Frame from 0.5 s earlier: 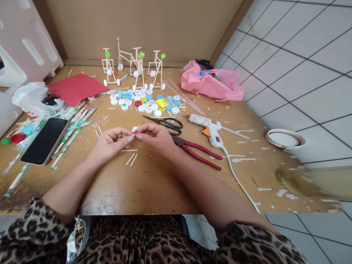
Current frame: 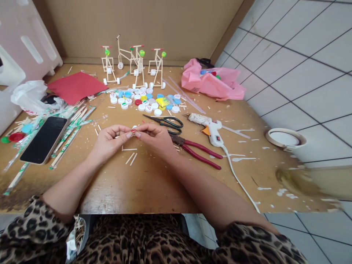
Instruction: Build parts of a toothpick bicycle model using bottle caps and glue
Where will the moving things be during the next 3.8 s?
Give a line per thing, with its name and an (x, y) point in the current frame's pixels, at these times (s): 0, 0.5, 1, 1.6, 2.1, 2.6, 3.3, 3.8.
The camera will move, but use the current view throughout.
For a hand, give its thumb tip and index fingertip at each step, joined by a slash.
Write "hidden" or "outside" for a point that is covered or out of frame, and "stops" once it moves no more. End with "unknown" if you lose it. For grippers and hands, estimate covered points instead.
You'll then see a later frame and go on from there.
white hot glue gun: (208, 124) (208, 124) (208, 124) (208, 124) (208, 124) (208, 124) (211, 124) (235, 103)
short wooden stick: (130, 132) (130, 134) (125, 133) (123, 129) (123, 126) (115, 120) (108, 115) (102, 112)
small red paper piece: (134, 131) (134, 134) (135, 130) (133, 129) (132, 129) (124, 125) (119, 118) (115, 115)
left hand: (139, 134)/(132, 133) (139, 137)/(132, 137) (138, 138)/(134, 132) (136, 134)/(132, 131) (136, 132)/(129, 129) (127, 125)/(120, 126) (122, 120)/(116, 121) (117, 115)/(112, 118)
right hand: (130, 133)/(132, 132) (132, 136)/(134, 133) (135, 132)/(137, 130) (132, 131)/(134, 131) (129, 132)/(132, 132) (169, 108)/(171, 105) (207, 135)/(214, 137) (213, 127)/(210, 125)

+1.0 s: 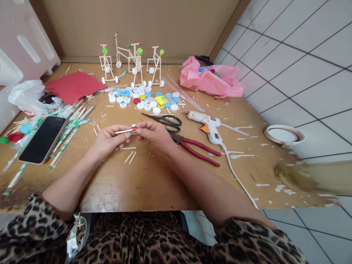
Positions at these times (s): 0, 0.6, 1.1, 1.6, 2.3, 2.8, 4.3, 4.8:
white hot glue gun: (207, 122) (207, 122) (207, 122) (207, 122) (209, 122) (232, 99) (163, 131) (162, 131)
short wooden stick: (124, 131) (121, 128) (122, 125) (113, 119) (106, 114) (100, 111) (108, 116) (109, 116)
small red paper piece: (134, 128) (132, 127) (131, 128) (122, 123) (117, 117) (113, 113) (120, 118) (121, 118)
left hand: (136, 136)/(132, 130) (134, 132)/(130, 129) (134, 131)/(128, 128) (125, 124)/(118, 125) (120, 118)/(114, 120) (115, 114)/(110, 116) (122, 118)/(118, 121) (124, 119)/(119, 121)
right hand: (134, 130)/(135, 128) (130, 129)/(132, 129) (127, 130)/(130, 131) (167, 106)/(169, 103) (205, 133)/(213, 135) (210, 124)/(208, 123) (152, 145)/(150, 145) (152, 146)/(151, 147)

